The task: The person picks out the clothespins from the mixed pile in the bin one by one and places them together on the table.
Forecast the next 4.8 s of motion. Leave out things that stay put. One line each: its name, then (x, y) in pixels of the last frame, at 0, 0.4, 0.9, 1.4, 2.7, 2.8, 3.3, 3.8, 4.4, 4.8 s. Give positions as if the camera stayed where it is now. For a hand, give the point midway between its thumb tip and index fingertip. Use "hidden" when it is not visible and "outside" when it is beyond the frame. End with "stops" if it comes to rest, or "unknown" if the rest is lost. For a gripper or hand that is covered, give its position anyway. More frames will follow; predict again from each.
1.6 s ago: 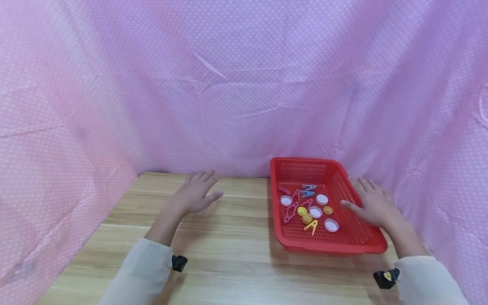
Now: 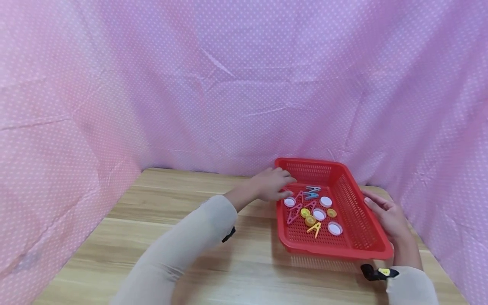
yellow clothespin: (316, 229) (316, 229) (316, 229) (315, 229) (338, 221) (337, 220) (323, 205) (289, 183) (242, 179) (212, 181)
left hand: (293, 190) (306, 205) (318, 231) (320, 238) (333, 227) (333, 225) (319, 210) (286, 188) (237, 183) (207, 186)

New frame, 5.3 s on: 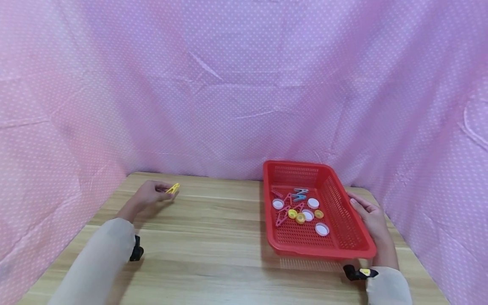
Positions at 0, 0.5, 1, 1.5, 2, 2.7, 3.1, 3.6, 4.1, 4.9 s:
yellow clothespin: (173, 188) (163, 193) stops
pink-red clothespin: (281, 219) (281, 219) (281, 219) (281, 219) (281, 219) (281, 219) (281, 219) (281, 219) (291, 222) (299, 222)
left hand: (169, 194) (159, 199) (159, 198) (184, 176) (236, 169) (296, 189) (304, 203) (300, 216) (303, 221) (296, 207)

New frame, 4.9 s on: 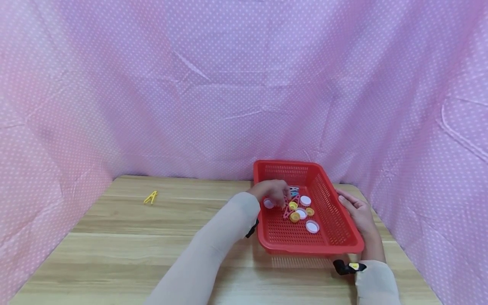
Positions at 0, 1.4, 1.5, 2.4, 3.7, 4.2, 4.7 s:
pink-red clothespin: hidden (291, 216) (291, 216) (292, 215) (293, 214) (294, 214) (297, 209)
left hand: (287, 206) (291, 217) (292, 218) (289, 215) (293, 217) (293, 216) (296, 210)

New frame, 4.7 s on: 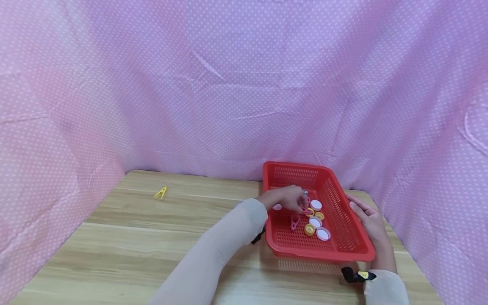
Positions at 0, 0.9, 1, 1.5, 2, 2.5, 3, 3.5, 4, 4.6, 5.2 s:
pink-red clothespin: (307, 212) (301, 195) (296, 192) (265, 182) (228, 181) (196, 182) (179, 190) (176, 194) (176, 194) hidden hidden
left hand: (305, 213) (296, 197) (291, 195) (260, 186) (222, 184) (191, 186) (175, 195) (174, 200) (173, 202) (184, 188) (223, 180)

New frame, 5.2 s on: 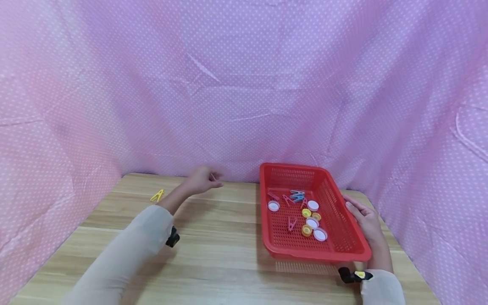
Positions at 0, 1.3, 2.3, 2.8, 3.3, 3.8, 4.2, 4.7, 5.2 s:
pink-red clothespin: (291, 225) (291, 225) (292, 226) (294, 227) (293, 227) (294, 228) (297, 230) (297, 224) (294, 211)
left hand: (219, 182) (291, 215) (297, 230) (296, 228) (291, 230) (290, 231) (294, 232) (294, 228) (292, 215)

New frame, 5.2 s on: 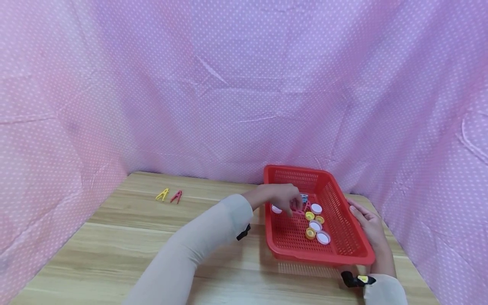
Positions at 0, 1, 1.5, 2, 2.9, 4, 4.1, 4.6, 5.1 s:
pink-red clothespin: (298, 213) (272, 189) (243, 188) (217, 190) (192, 196) stops
left hand: (296, 217) (268, 193) (239, 194) (214, 196) (190, 203) (187, 205) stops

